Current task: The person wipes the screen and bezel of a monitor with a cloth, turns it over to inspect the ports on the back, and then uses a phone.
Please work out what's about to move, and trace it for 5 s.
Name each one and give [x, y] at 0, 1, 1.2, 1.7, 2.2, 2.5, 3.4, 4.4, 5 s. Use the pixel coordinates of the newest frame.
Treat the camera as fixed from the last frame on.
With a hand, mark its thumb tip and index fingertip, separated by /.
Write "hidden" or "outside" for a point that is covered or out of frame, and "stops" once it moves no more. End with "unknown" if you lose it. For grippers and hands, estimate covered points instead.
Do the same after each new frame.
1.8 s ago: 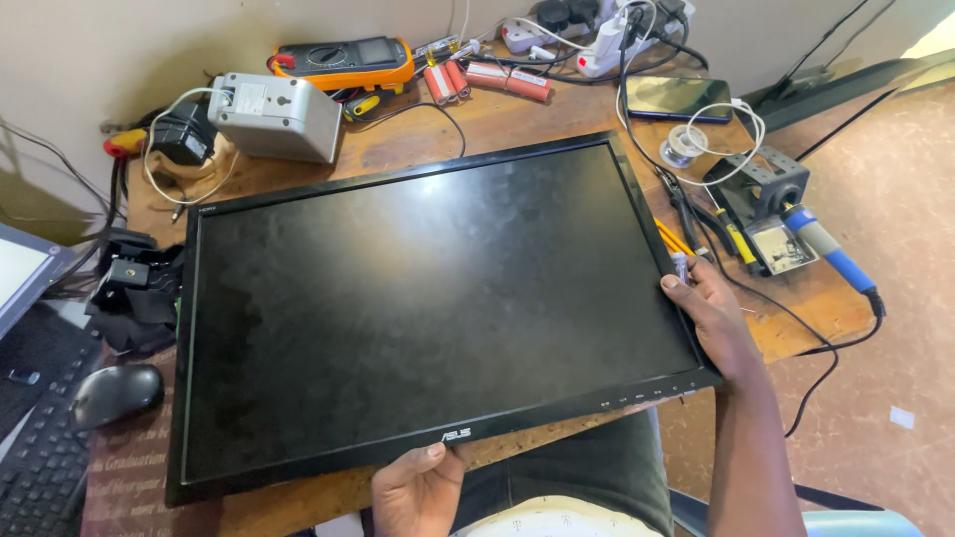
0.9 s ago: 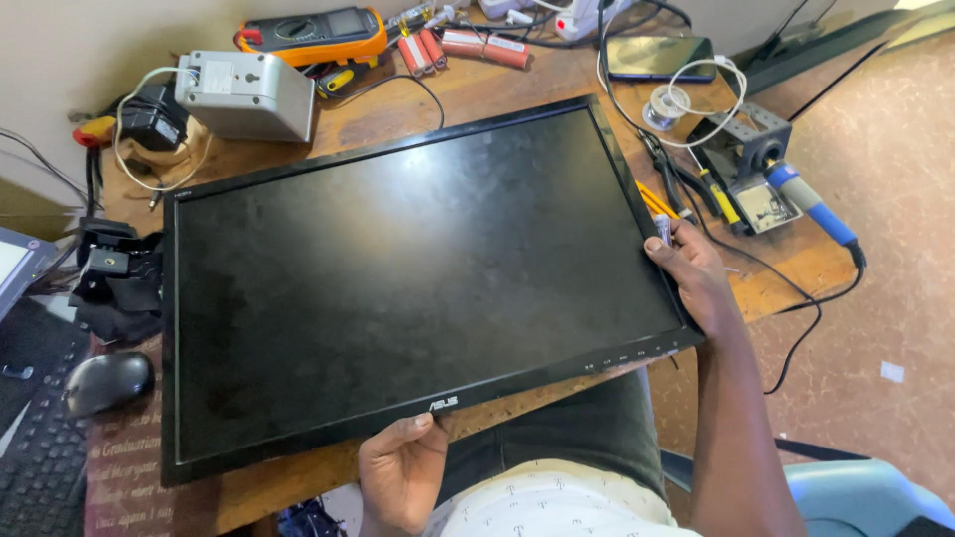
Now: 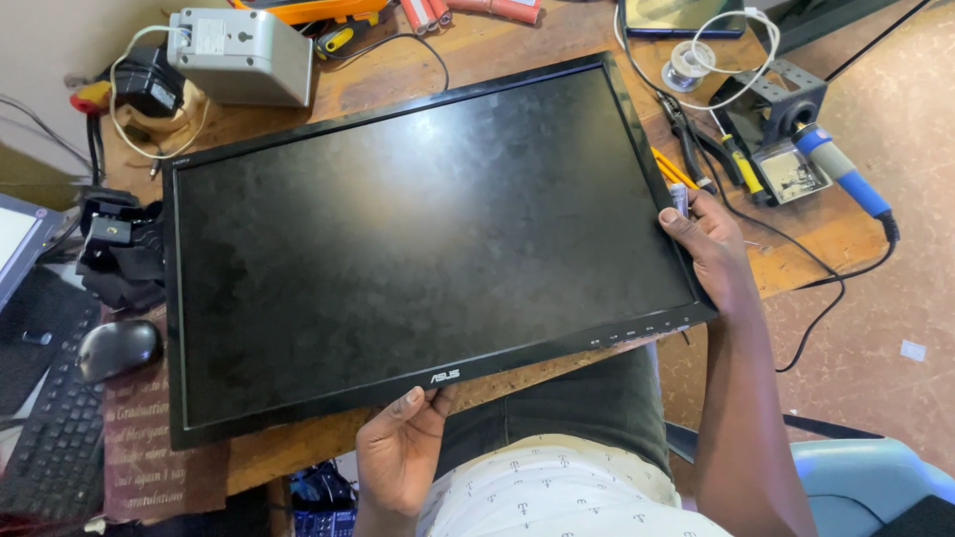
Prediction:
black ASUS monitor: [418, 249] [421, 242] [420, 243] [426, 241] [426, 235] [416, 236] [353, 26] [312, 98] [290, 88]
clear tester screwdriver: [680, 201] [681, 195] [680, 196] [683, 190] [682, 187] [663, 198] [620, 224] [563, 211] [552, 203]
left hand: [417, 390]/[422, 383] [408, 399]/[416, 357] [386, 395]/[401, 324] [403, 369]/[410, 296] [409, 359]/[413, 292] [371, 342]/[400, 287] [249, 66]/[218, 21] [302, 98]/[295, 105] outside/[358, 71]
right hand: [665, 211]/[659, 192] [667, 204]/[661, 192] [665, 204]/[659, 191] [677, 197]/[665, 192] [682, 194]/[667, 187] [678, 199]/[674, 196] [611, 232]/[602, 198] [549, 216]/[550, 186] [545, 218]/[549, 186]

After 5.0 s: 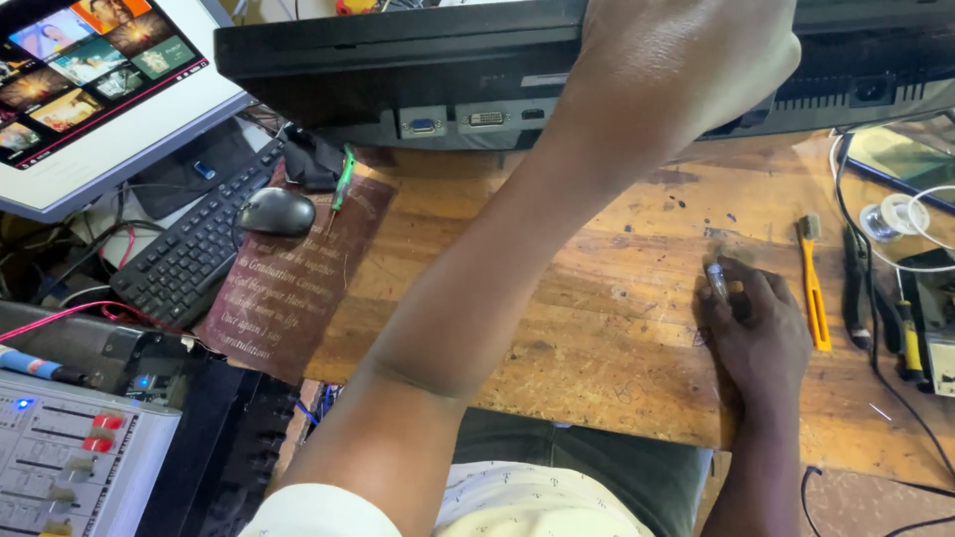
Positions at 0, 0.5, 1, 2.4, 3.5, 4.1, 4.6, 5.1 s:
black ASUS monitor: [612, 75] [613, 78] [610, 80] [636, 164] [599, 200] [590, 197] [611, 214] [590, 207]
clear tester screwdriver: [718, 283] [717, 282] [717, 281] [784, 308] [903, 312] [901, 296] hidden hidden
left hand: outside/[688, 88] [724, 24]/[766, 22] [705, 37]/[746, 46] [604, 208]/[626, 211] [552, 309]/[594, 265] [594, 310]/[597, 294] [551, 334]/[591, 314] [546, 323]/[580, 306]
right hand: [706, 294]/[721, 266] [704, 286]/[720, 265] [703, 285]/[722, 266] [880, 307]/[852, 303] [883, 326]/[871, 312] [892, 318]/[868, 308] [857, 340]/[862, 327] [897, 325]/[877, 312]

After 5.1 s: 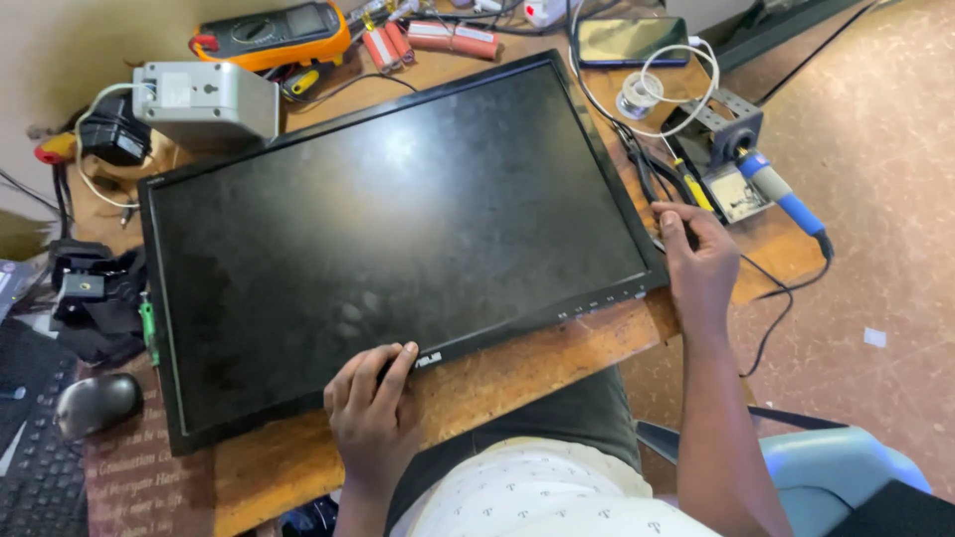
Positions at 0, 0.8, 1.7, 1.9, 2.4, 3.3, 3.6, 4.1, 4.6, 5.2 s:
smartphone in dark case: [633, 42] [597, 31] [449, 77] [402, 92] [414, 189] [421, 204] stops
left hand: [394, 382]/[414, 349] [395, 371]/[412, 340] [413, 347]/[429, 326] [418, 246]/[429, 204] [400, 208]/[415, 178] [394, 214]/[416, 211] [402, 214]/[422, 201] [442, 255]/[428, 193] [439, 250]/[423, 190] [420, 224]/[424, 197]
right hand: [671, 213]/[654, 208] [626, 58]/[612, 54] unknown

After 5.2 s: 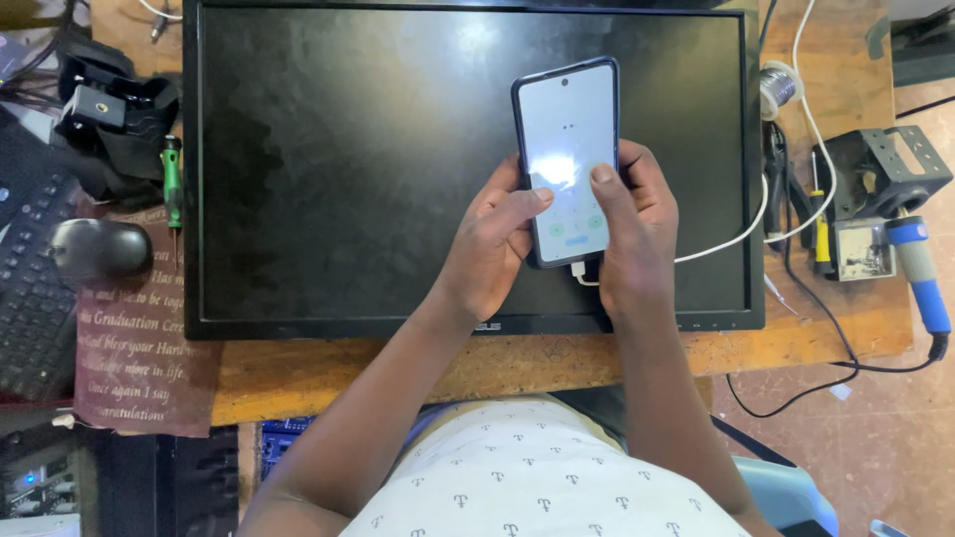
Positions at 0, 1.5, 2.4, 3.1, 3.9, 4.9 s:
smartphone in dark case: [569, 163] [567, 170] [564, 163] [572, 161] [554, 197] [582, 170]
left hand: [552, 186]/[553, 144] [523, 164]/[533, 173] [523, 164]/[557, 154] [533, 168]/[567, 150] [550, 190]/[557, 166] [549, 213]/[578, 171]
right hand: [593, 171]/[586, 152] [628, 215]/[631, 165] [559, 264]/[618, 147] [564, 245]/[628, 145] [534, 271]/[606, 159] [559, 237]/[640, 131]

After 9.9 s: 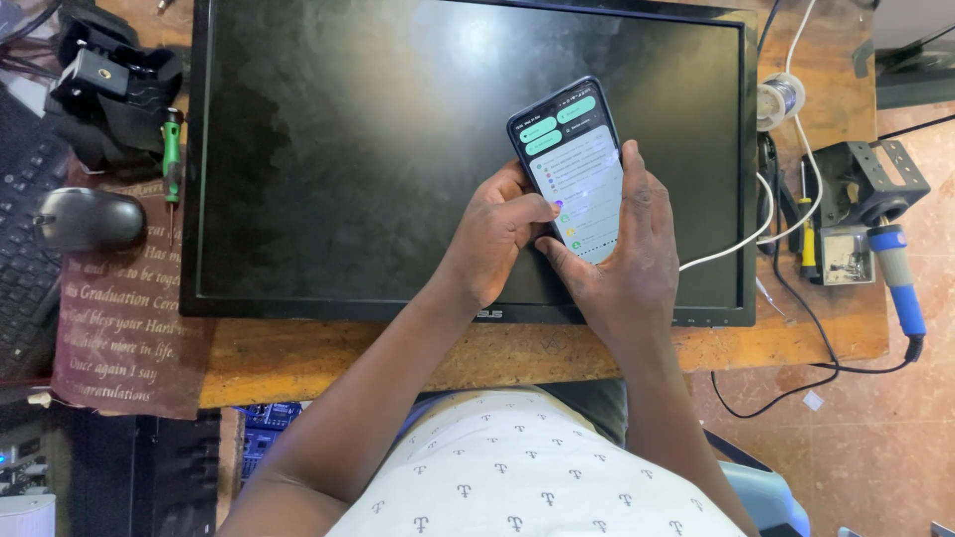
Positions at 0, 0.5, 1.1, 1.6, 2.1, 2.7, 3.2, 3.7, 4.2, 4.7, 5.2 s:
left hand: [556, 203]/[571, 167] [554, 177]/[572, 164] [553, 196]/[568, 167] [548, 207]/[570, 168] [548, 203]/[571, 164] [545, 178]/[572, 160] [549, 155]/[567, 169] [556, 159]/[565, 171] [564, 203]/[563, 170] [554, 215]/[565, 171] [547, 173]/[563, 171]
right hand: [543, 239]/[635, 148] [542, 240]/[634, 151] [540, 238]/[632, 152] [540, 240]/[632, 151] [541, 242]/[632, 150] [539, 245]/[630, 150] [614, 215]/[626, 158] [606, 227]/[623, 166] [606, 227]/[623, 165] [606, 227]/[624, 164] [597, 253]/[622, 161]

